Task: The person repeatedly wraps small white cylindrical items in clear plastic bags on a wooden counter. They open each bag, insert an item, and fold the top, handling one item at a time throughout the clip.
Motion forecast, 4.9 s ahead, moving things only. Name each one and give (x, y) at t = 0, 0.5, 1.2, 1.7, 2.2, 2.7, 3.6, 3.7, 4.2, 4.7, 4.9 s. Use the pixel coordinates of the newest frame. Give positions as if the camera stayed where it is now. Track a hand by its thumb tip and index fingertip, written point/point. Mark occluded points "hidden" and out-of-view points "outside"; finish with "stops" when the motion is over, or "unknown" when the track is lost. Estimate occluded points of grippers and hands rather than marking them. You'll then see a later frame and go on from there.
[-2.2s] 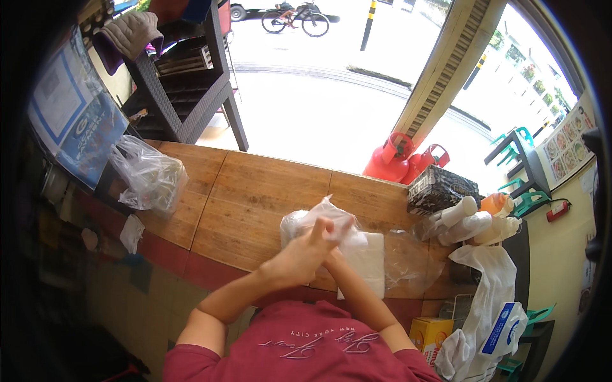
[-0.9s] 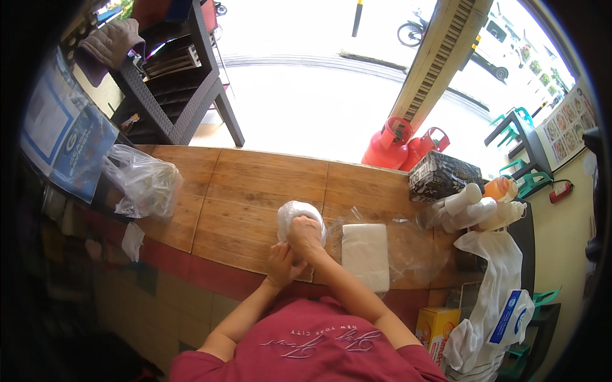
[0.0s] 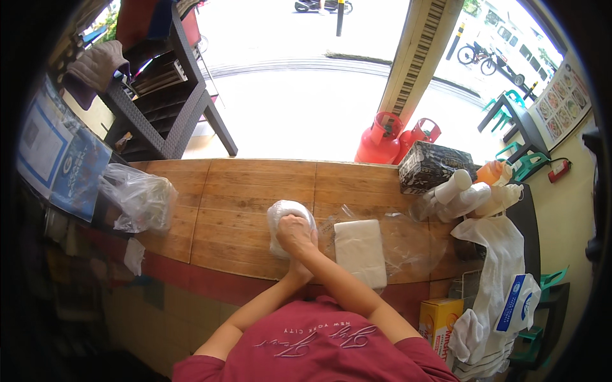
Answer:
thin clear plastic bag: (291, 221) (291, 228) (285, 233) stops
thin clear plastic bag: (411, 243) (411, 243) (411, 243) (407, 242) (399, 240) (357, 232) (313, 239) (313, 241) (319, 215) (333, 233) (312, 218)
left hand: (322, 255)/(313, 231) (151, 372)/outside outside outside outside (290, 318)/(298, 311) (283, 229)/(285, 224) (288, 242)/(292, 229) (294, 232)/(302, 205) (326, 267)/(344, 253) (309, 252)/(316, 238)
right hand: (285, 230)/(286, 230) (285, 232)/(286, 234) (445, 247)/(450, 250) (432, 249)/(434, 251) (407, 220)/(409, 221) (356, 233)/(360, 230) (347, 223)/(351, 212) (355, 225)/(357, 212) (309, 244)/(303, 235) (320, 224)/(324, 206) (290, 232)/(287, 220)

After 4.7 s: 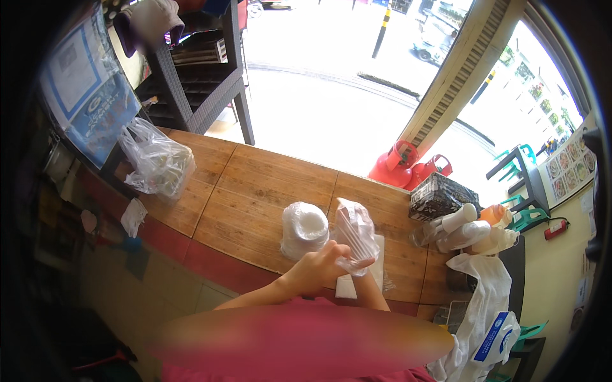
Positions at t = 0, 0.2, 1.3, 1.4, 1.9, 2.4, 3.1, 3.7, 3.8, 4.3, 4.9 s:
thin clear plastic bag: (355, 234) (334, 217) (302, 228) (301, 228) (308, 240) (306, 239) (309, 222) (311, 218) stops
left hand: (337, 266)/(359, 254) (326, 248)/(336, 236) (286, 231)/(287, 216) (284, 213)/(291, 214) (304, 212)/(300, 224) (286, 251)/(286, 248) (305, 262)/(305, 253) (317, 263)/(314, 253) (321, 269)/(316, 257) (327, 256)/(327, 237) (298, 264)/(295, 249)
right hand: (338, 226)/(345, 210) (306, 228)/(305, 217) (301, 233)/(305, 235) (301, 234)/(305, 236) (309, 252)/(312, 253) (307, 248)/(310, 249) (303, 233)/(306, 234) (291, 228)/(294, 230) stops

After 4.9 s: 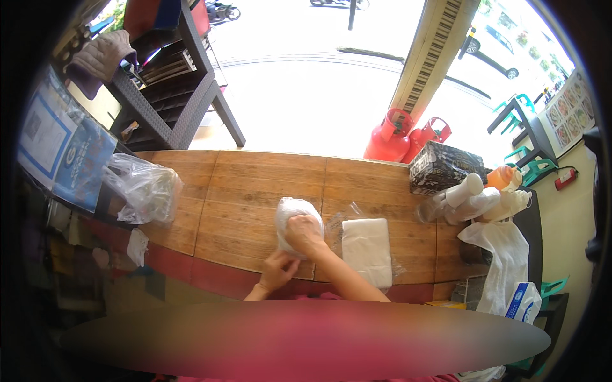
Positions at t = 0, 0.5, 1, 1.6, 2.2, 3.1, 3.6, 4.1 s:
thin clear plastic bag: (297, 219) (299, 229) (298, 237) (300, 247) stops
left hand: (300, 264)/(294, 249) (302, 254)/(297, 211) (294, 247)/(288, 217) (298, 233)/(300, 228) (351, 246)/(349, 243) (349, 240)/(347, 239) (338, 233)/(345, 235) (332, 236)/(349, 223)
right hand: (289, 228)/(294, 229) (293, 244)/(300, 241) (293, 247)/(294, 236) (382, 253)/(383, 253) (357, 246)/(358, 243) (349, 247)/(354, 249) (377, 242)/(367, 236) (386, 245)/(390, 236)

